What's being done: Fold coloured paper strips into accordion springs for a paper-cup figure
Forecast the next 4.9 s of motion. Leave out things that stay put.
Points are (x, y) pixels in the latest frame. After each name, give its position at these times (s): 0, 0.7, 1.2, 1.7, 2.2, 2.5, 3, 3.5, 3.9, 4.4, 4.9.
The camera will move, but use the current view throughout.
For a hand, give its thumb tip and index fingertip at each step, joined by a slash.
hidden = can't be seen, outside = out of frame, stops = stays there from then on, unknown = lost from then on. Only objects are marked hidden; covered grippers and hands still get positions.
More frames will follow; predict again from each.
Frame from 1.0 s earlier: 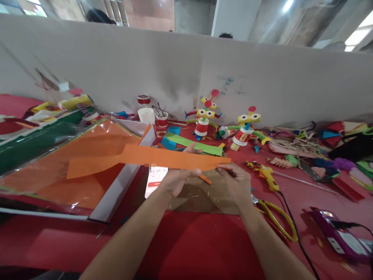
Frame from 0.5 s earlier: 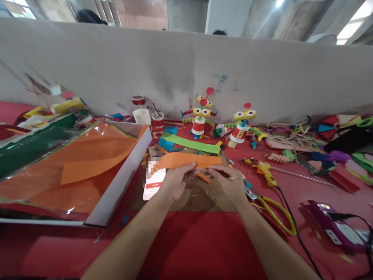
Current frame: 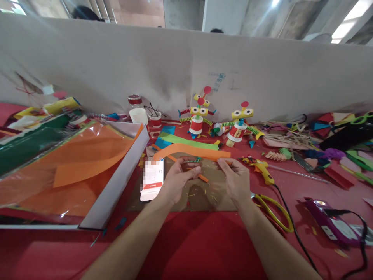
wide orange paper strip: (184, 149) (183, 157) (186, 154) (180, 158) (183, 220) (183, 221) (184, 218) (184, 219) (186, 218) (182, 222) (181, 223)
left hand: (200, 166)/(197, 163) (198, 166)/(199, 166) (190, 161)/(188, 154) (163, 159)/(165, 156) (163, 236)/(168, 230) (165, 232)/(168, 231) (171, 230)/(165, 231) (177, 227)/(168, 231) (177, 223)/(167, 229) (173, 230)/(161, 233) (153, 231)/(143, 239)
right hand: (218, 161)/(218, 161) (210, 167)/(211, 166) (214, 164)/(214, 164) (222, 165)/(223, 164) (225, 223)/(220, 224) (225, 221)/(224, 222) (221, 216)/(226, 219) (227, 215)/(229, 219) (227, 213)/(230, 216) (209, 245)/(206, 222) (208, 247)/(205, 222)

